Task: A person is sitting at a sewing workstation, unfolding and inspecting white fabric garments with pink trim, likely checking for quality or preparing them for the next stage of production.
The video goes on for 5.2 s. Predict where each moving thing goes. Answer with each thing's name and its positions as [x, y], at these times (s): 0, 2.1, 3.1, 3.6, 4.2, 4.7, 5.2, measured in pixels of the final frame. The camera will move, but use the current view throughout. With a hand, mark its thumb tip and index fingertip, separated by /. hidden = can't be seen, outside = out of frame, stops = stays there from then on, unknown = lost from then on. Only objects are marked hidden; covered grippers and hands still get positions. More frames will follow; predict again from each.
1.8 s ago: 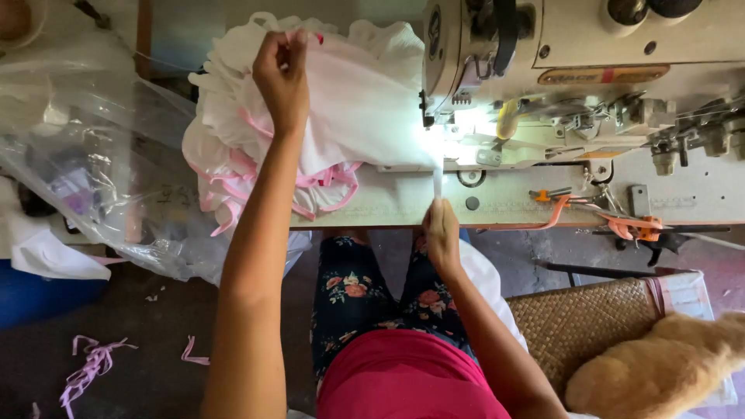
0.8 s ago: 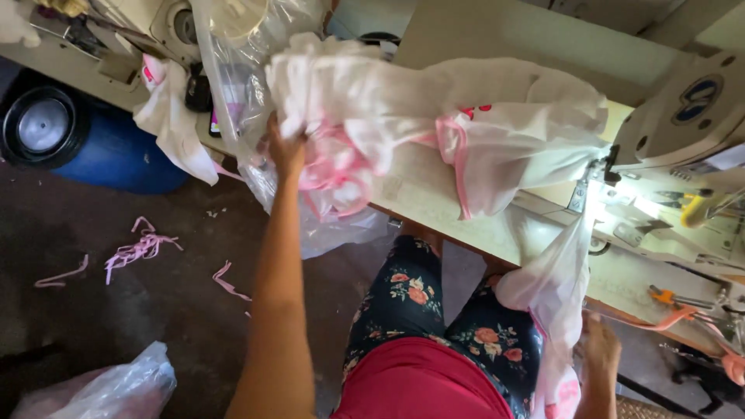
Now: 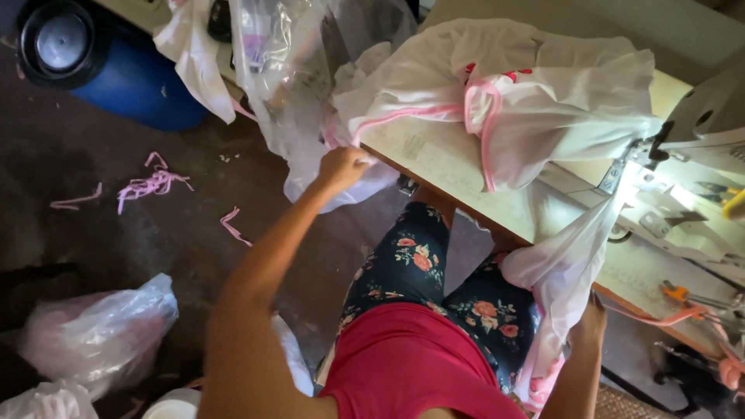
bundle of white garments with pink trim: [349, 175] [388, 199] stops
white garment with pink trim: [561, 279] [561, 279] [679, 313] [520, 215] [523, 215] [536, 244] [531, 214]
left hand: [368, 162]/[373, 160] outside [500, 136]/[501, 150] [540, 169]/[540, 165] [561, 139]/[559, 142] [588, 176]/[565, 174] [579, 131]/[567, 119]
right hand: [585, 293]/[576, 290] [545, 351]/[537, 351] [595, 359]/[631, 339] [518, 299]/[536, 293] [593, 223]/[586, 225] [561, 286]/[537, 290] [561, 253]/[544, 258]

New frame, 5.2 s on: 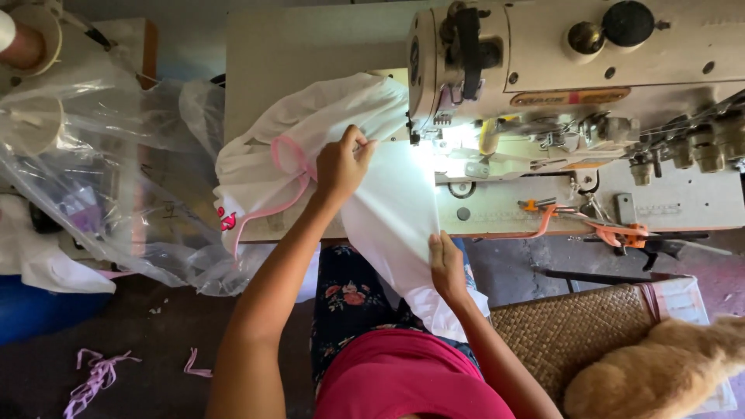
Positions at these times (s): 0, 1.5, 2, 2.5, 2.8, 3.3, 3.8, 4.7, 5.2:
white garment with pink trim: [398, 221] [359, 188] [362, 175] [372, 179] [367, 169] [368, 143] [361, 121] stops
white garment with pink trim: hidden hidden hidden hidden hidden [461, 325] [461, 264] [396, 243] [398, 232]
left hand: [376, 147]/[361, 145] [307, 150]/[301, 156] [297, 97]/[292, 98] [329, 228]/[323, 233] [319, 202]/[314, 208] [317, 147]/[311, 154] [396, 202]/[400, 186] [361, 172]/[356, 178] [371, 168]/[354, 170]
right hand: [435, 239]/[429, 249] [432, 210]/[422, 225] [431, 196]/[422, 211] [431, 219]/[419, 225] [434, 264]/[425, 294] [433, 207]/[422, 237] [477, 311]/[474, 307] [449, 260]/[446, 269] [439, 251]/[426, 258]

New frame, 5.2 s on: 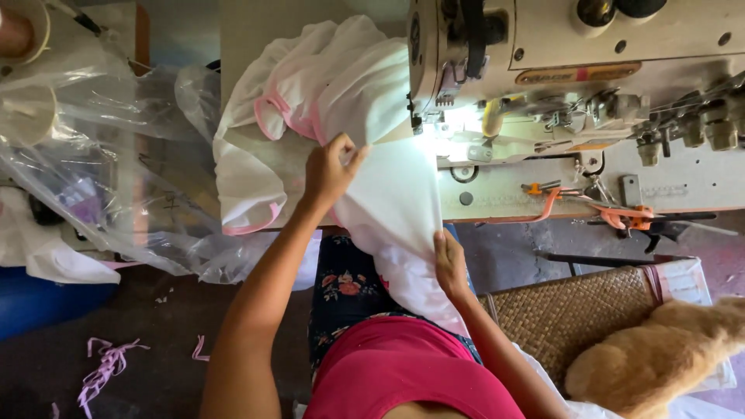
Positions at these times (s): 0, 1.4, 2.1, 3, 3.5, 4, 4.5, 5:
white garment with pink trim: [398, 215] [373, 181] [365, 149] [372, 154] [365, 111] [351, 100] stops
white garment with pink trim: hidden hidden hidden [481, 285] [481, 285] [450, 212] [398, 233] [400, 228]
left hand: [369, 151]/[352, 153] [313, 146]/[309, 151] [296, 65]/[290, 74] [310, 167]/[306, 172] [310, 99]/[302, 103] [399, 187]/[401, 175] [359, 169]/[352, 158] [362, 161]/[349, 164]
right hand: [439, 234]/[427, 241] [434, 228]/[420, 242] [432, 185]/[429, 206] [433, 235]/[423, 261] [427, 181]/[420, 206] [458, 283]/[454, 276] [446, 218]/[452, 212] [453, 243]/[450, 251]

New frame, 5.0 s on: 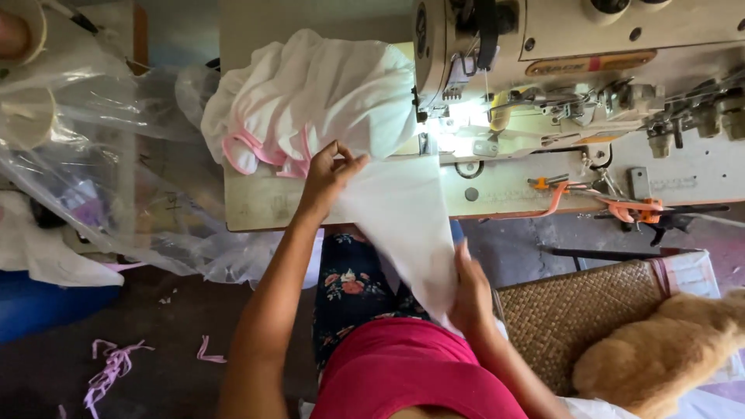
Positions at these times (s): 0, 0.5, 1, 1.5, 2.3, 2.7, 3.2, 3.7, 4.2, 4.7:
white garment with pink trim: [407, 227] [406, 205] [395, 181] [394, 179] [383, 168] [376, 148] [378, 163] [379, 130] [384, 103] [358, 87]
white garment with pink trim: hidden hidden hidden hidden hidden hidden hidden [466, 310] [461, 272] [459, 246]
left hand: [365, 159]/[352, 162] [374, 147]/[360, 141] [368, 96]/[351, 93] [378, 189]/[341, 165] [326, 117]/[319, 126] [328, 104]/[305, 88] [328, 201]/[325, 207] [312, 141]/[309, 152] [338, 127]/[330, 113] [449, 217]/[441, 200]
right hand: [458, 240]/[455, 248] [446, 226]/[435, 238] [433, 190]/[430, 207] [434, 170]/[421, 176] [439, 211]/[430, 228] [435, 175]/[428, 193] [437, 193]/[431, 195] [439, 208]/[430, 230] [455, 197]/[443, 208] [464, 288]/[466, 289]

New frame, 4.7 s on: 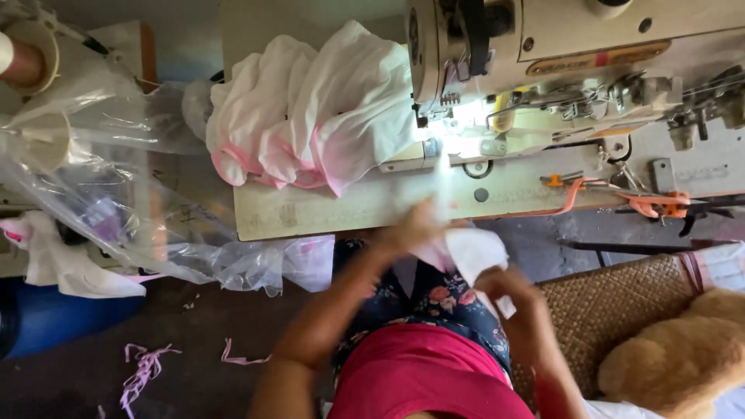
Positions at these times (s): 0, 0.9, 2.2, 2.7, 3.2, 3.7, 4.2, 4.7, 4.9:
white garment with pink trim: [466, 250] [410, 213] [398, 196] [392, 177] [391, 200] [382, 180] [381, 151] [384, 175] [379, 154]
left hand: [454, 221]/[446, 202] [370, 154]/[362, 160] [372, 115]/[356, 116] [377, 168]/[335, 145] [337, 181]/[335, 188] [331, 116]/[327, 127] [377, 198]/[338, 180] [325, 182]/[321, 191] [315, 153]/[311, 163]
right hand: [471, 295]/[473, 295] [454, 184]/[449, 187] [440, 197]/[437, 214] [442, 171]/[431, 183] [446, 218]/[434, 235] [446, 213]/[435, 229] [440, 170]/[429, 177] [456, 235]/[445, 264] [450, 235]/[448, 264]

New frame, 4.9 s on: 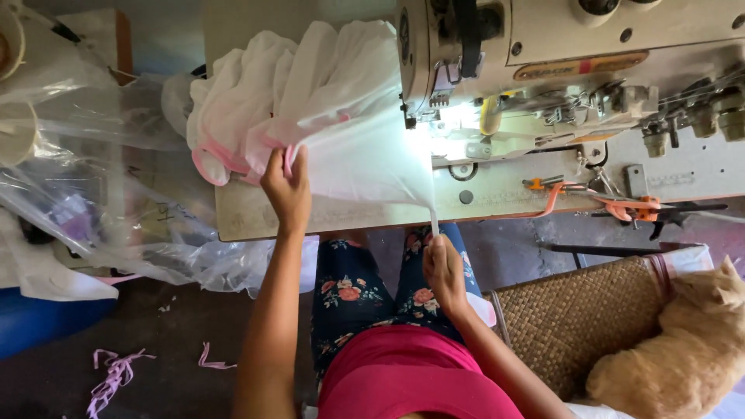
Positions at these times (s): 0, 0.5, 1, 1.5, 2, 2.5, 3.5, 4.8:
white garment with pink trim: [367, 151] [352, 127] [341, 115] stops
white garment with pink trim: [481, 308] [481, 308] [467, 263] [406, 242] [402, 245] [390, 206] [383, 200] [369, 160]
left hand: [301, 150]/[297, 160] [299, 89]/[285, 93] [395, 211]/[395, 172] [350, 162]/[338, 162] [358, 174]/[350, 168] [354, 135]/[339, 133] [353, 208]/[339, 199] [358, 220]/[337, 211]
right hand: [436, 234]/[433, 263] [432, 181]/[420, 208] [469, 302]/[473, 297] [445, 206]/[452, 195] [445, 258]/[434, 256] [432, 220]/[424, 229] [430, 173]/[418, 183] [431, 169]/[419, 182]

